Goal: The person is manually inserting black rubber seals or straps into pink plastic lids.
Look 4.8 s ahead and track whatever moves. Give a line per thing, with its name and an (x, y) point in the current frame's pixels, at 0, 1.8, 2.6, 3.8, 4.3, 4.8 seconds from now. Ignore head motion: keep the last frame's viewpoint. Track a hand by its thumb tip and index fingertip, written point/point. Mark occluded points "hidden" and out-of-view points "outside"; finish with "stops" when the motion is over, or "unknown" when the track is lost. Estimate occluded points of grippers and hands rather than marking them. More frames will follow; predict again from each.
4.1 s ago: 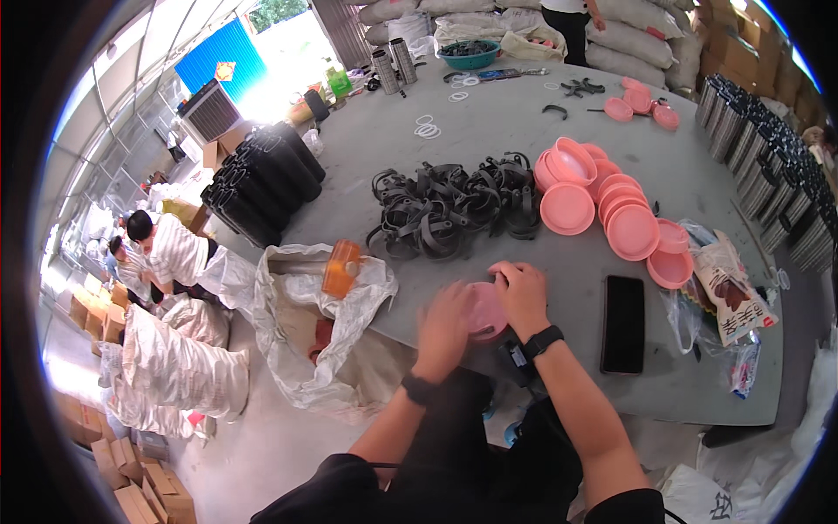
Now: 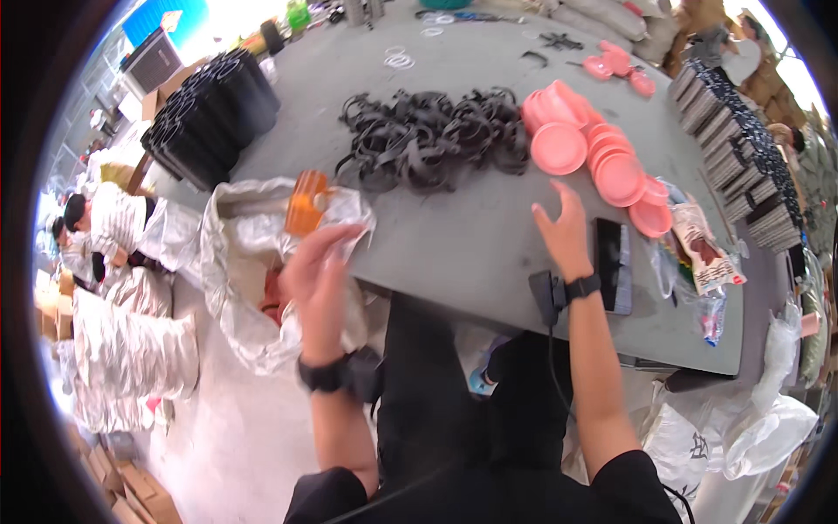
pink plastic lid: (559, 148) (511, 229) (517, 242) (514, 240) stops
black rubber strap: hidden (548, 187) (531, 235) stops
left hand: (332, 255)/(343, 226) (489, 266)/(491, 229) (499, 276)/(496, 240) (494, 268)/(498, 248) (496, 273)/(500, 257) (493, 280)/(496, 248)
right hand: (531, 216)/(546, 192) (551, 194)/(555, 198) (512, 272)/(519, 263) (511, 273)/(513, 259) (511, 273)/(519, 257) (497, 269)/(512, 262)

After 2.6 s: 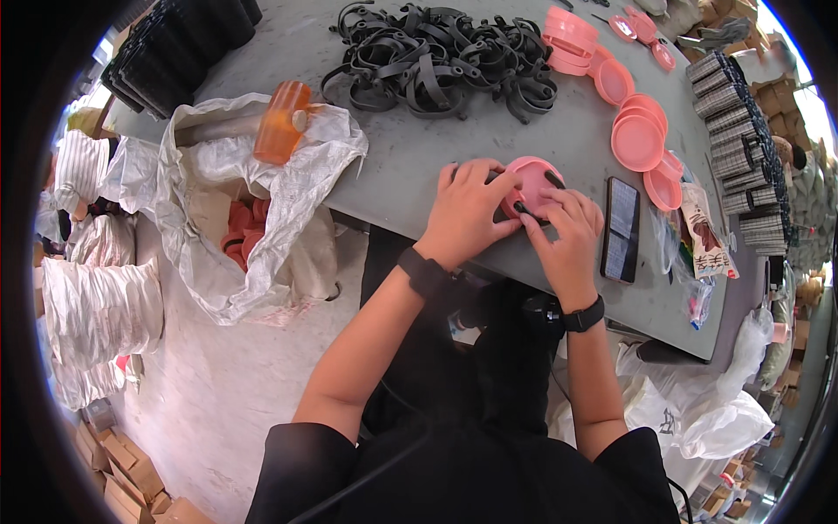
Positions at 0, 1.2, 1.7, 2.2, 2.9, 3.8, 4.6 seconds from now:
black rubber strap: (555, 185) (555, 179) (557, 184) (556, 184) (555, 184) (554, 209) (552, 214)
left hand: (512, 223)/(516, 183) (506, 213)/(515, 192) (507, 219)/(513, 201) (502, 225)/(509, 190) stops
right hand: (529, 221)/(538, 213) (527, 222)/(532, 207) (525, 221)/(538, 206) (509, 214)/(526, 209) (520, 208)/(535, 204) (554, 170)/(554, 169) (545, 172)/(557, 173)

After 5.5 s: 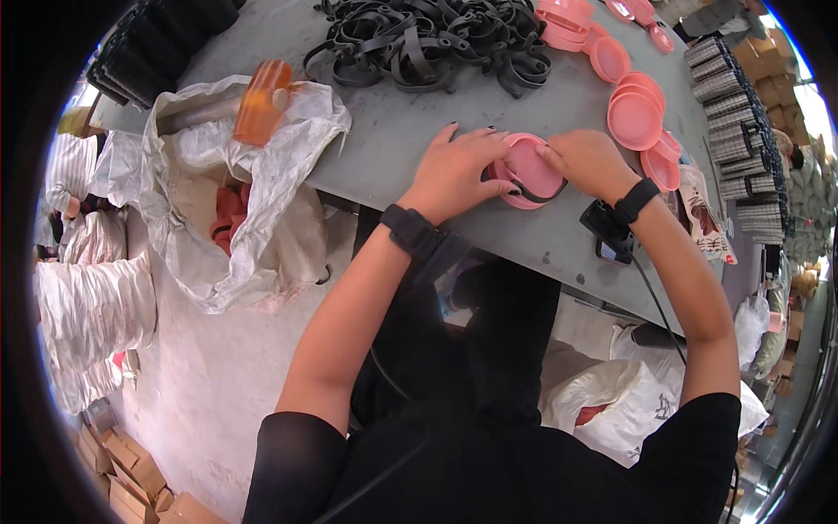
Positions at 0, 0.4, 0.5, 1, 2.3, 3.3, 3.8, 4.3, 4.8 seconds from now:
candy in a pink wrapper: hidden hidden hidden hidden hidden hidden (340, 393) (478, 188) (506, 233)
left hand: (504, 185)/(510, 151) (450, 165)/(453, 139) (381, 198)/(387, 178) (355, 384)/(355, 386) (353, 390)/(355, 387) (357, 395)/(352, 392) (342, 389)/(335, 391) (455, 192)/(459, 180) (509, 205)/(506, 228)
right hand: (541, 156)/(558, 162) (558, 141)/(557, 154) (572, 144)/(569, 149) (580, 143)/(580, 159) (582, 145)/(580, 153) (574, 146)/(580, 163) (562, 161)/(566, 176) (551, 176)/(541, 163) (517, 216)/(512, 216)

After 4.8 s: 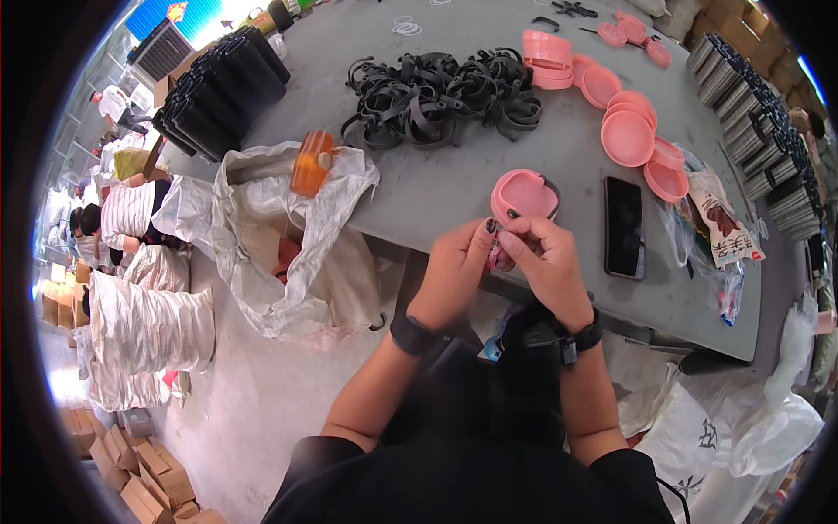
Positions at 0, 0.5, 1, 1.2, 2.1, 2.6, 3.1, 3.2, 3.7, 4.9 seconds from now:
candy in a pink wrapper: (498, 253) (483, 268) (459, 248) (468, 261) (495, 341) (581, 300) (637, 269) (683, 268) (740, 297) hidden
left hand: (495, 228)/(502, 251) (484, 235)/(497, 251) (446, 205)/(464, 232) (447, 217)/(467, 241) (502, 340)/(507, 311) outside (488, 313)/(489, 288) (459, 267)/(462, 258) (440, 171)/(445, 178) (470, 170)/(468, 173)
right hand: (503, 236)/(502, 238) (491, 257)/(502, 255) (470, 285)/(479, 280) (476, 273)/(479, 264) (507, 354)/(531, 339) outside (620, 293)/(630, 288) (667, 277)/(673, 274) (744, 301)/(744, 298) (517, 145)/(520, 134)

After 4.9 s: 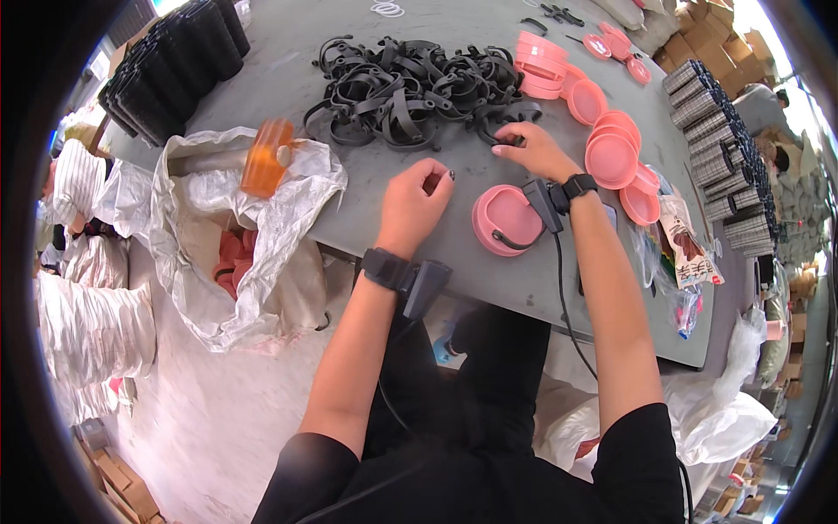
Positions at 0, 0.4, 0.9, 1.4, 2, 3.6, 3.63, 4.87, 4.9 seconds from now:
pink plastic lid: (507, 219) (508, 218) (514, 218) (504, 235) (460, 217) hidden hidden hidden hidden
black rubber strap: (526, 245) (536, 236) (529, 242) (500, 202) (431, 185) hidden hidden hidden hidden
black rubber strap: (504, 139) (556, 144) (548, 191) (533, 200) (557, 197) (583, 216) (584, 215) (549, 192) (548, 192)
pink plastic lid: (610, 161) (610, 161) (610, 161) (610, 161) (610, 161) (600, 154) (597, 151) (498, 227) (497, 228)
left hand: (449, 178)/(445, 180) (496, 228)/(496, 197) (517, 248)/(500, 214) (488, 205)/(483, 190) (425, 196)/(441, 178) (569, 143)/(570, 133) (569, 141)/(569, 132) (499, 259)/(506, 216) (500, 260)/(507, 216)
right hand: (496, 151)/(498, 140) (549, 147)/(556, 154) (544, 188)/(541, 195) (536, 205)/(540, 198) (561, 192)/(559, 189) (599, 214)/(579, 217) (600, 212)/(579, 216) (560, 193)/(549, 201) (560, 193)/(548, 202)

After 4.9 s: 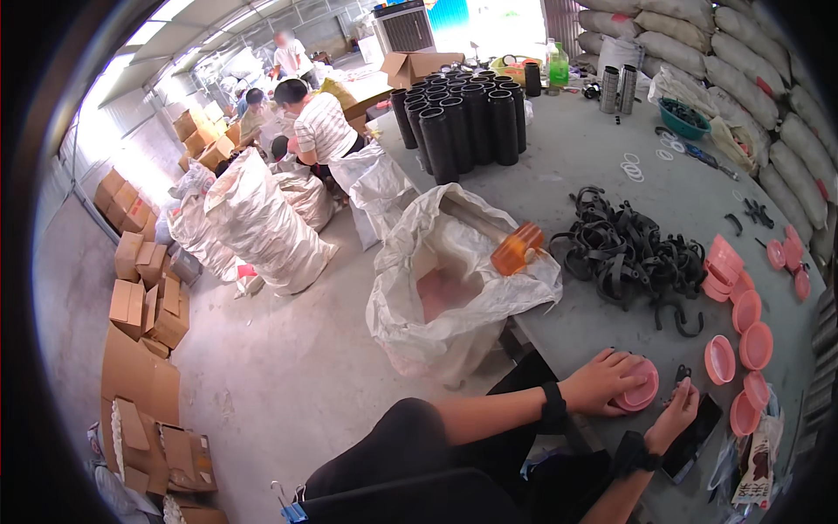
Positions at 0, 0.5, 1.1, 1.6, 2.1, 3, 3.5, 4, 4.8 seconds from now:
black rubber strap: (682, 377) (671, 373) (667, 368) (661, 372) (679, 375) (658, 374) (660, 367) (665, 370) (650, 391)
pink plastic lid: (634, 384) (632, 374) (626, 370) (628, 370) (633, 398) (643, 376) stops
left hand: (621, 411)/(645, 381) (622, 405)/(638, 359) (610, 393)/(622, 368) (616, 394)/(626, 357) (614, 418)/(641, 378) (618, 395)/(629, 373) (616, 385)/(629, 367) stops
right hand: (689, 381)/(679, 385) (667, 378)/(667, 384) (654, 375)/(657, 376) (629, 386)/(637, 384) (669, 383)/(669, 388) (629, 395)/(643, 394) (633, 394)/(645, 385) (644, 384)/(657, 369) (665, 358)/(668, 356)

